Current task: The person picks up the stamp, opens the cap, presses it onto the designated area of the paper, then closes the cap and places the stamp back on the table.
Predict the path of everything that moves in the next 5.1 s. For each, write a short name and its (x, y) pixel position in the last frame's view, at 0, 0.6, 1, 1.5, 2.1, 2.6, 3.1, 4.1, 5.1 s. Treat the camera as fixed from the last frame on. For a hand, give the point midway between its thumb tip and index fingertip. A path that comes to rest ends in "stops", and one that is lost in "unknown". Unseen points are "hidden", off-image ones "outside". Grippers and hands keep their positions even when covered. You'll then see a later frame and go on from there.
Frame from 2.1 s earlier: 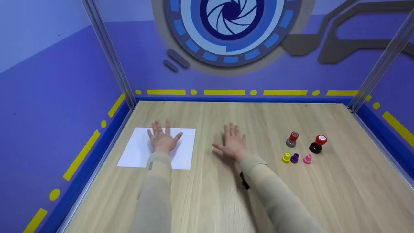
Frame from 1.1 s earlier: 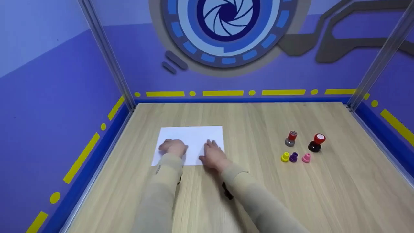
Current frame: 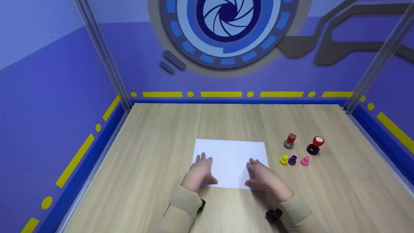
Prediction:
small pink stamp: (305, 161) (305, 161) (305, 161) (305, 161) (305, 161) (306, 160) (307, 151) (249, 159) (240, 159)
right hand: (247, 175) (249, 178) (249, 179) (278, 149) (307, 156) (306, 158) (307, 150) (251, 158) (244, 158)

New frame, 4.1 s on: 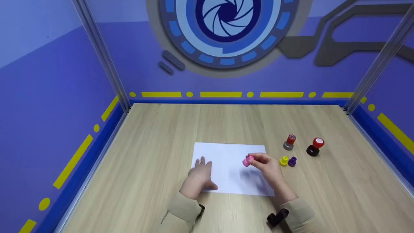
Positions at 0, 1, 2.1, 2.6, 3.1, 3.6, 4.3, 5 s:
small pink stamp: (248, 161) (239, 161) (226, 155) (226, 155) (226, 154) (226, 155) (233, 138) (231, 154)
pink stamp cap: hidden (235, 161) (216, 150) (214, 150) (213, 149) (213, 149) (214, 149) (226, 154)
left hand: (216, 176) (240, 163) (221, 152) (220, 151) (218, 151) (219, 151) (220, 151) (230, 156)
right hand: (250, 160) (243, 160) (227, 157) (226, 158) (226, 158) (226, 158) (233, 142) (234, 155)

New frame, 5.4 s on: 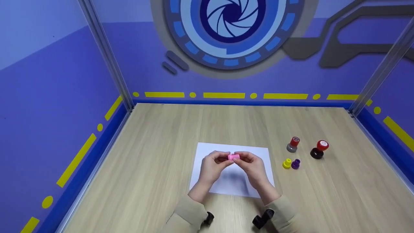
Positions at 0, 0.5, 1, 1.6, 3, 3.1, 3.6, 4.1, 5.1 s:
small pink stamp: (235, 157) (266, 153) (337, 161) hidden (344, 172) stops
small purple stamp: (296, 164) (296, 164) (296, 164) (296, 164) (295, 154) (293, 151) (264, 156) (244, 160) (245, 152)
purple stamp cap: hidden hidden hidden hidden hidden hidden hidden (240, 161) (223, 151)
left hand: (234, 159) (218, 168) (216, 173) unknown
right hand: (236, 159) (268, 153) (336, 160) unknown

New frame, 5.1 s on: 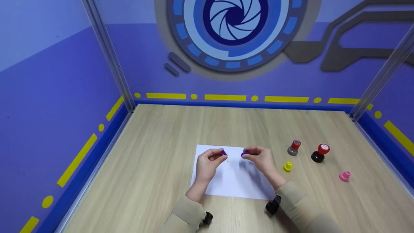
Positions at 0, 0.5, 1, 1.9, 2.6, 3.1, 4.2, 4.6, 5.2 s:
small purple stamp: (246, 154) (244, 159) (244, 158) (244, 159) (246, 153) (241, 159) (271, 161) (315, 169) (351, 183)
purple stamp cap: (224, 153) (223, 153) (222, 153) (223, 153) (229, 156) (235, 159) hidden hidden hidden
left hand: (227, 156) (227, 156) (226, 155) (226, 155) (234, 158) (239, 162) (217, 172) stops
right hand: (246, 155) (245, 161) (244, 162) (244, 162) (248, 154) (242, 161) (274, 162) (314, 169) (348, 186)

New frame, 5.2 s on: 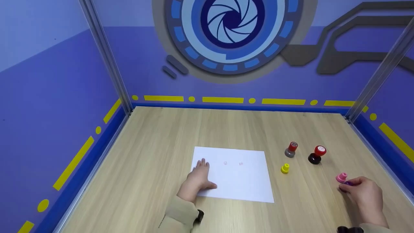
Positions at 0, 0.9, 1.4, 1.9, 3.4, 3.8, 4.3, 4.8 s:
small yellow stamp: (285, 168) (285, 168) (285, 169) (283, 164) (251, 159) (259, 154) (255, 163) (255, 163)
yellow stamp cap: hidden hidden hidden hidden (236, 166) (228, 161) (226, 159) (225, 158)
right hand: (345, 187) (294, 164) (286, 168) (284, 163) (253, 160) (261, 155) (257, 164) (257, 166)

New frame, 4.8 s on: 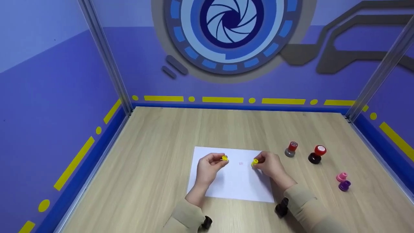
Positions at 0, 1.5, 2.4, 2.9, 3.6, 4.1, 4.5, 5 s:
small yellow stamp: (255, 163) (255, 163) (247, 162) (243, 167) (265, 162) (320, 179) (349, 193) (348, 192)
yellow stamp cap: (224, 158) (223, 158) (234, 165) (237, 167) hidden hidden hidden hidden
left hand: (228, 161) (227, 161) (238, 167) (241, 169) (218, 169) (213, 178) stops
right hand: (256, 166) (256, 166) (249, 164) (243, 169) (268, 163) (321, 179) (350, 197) (352, 194)

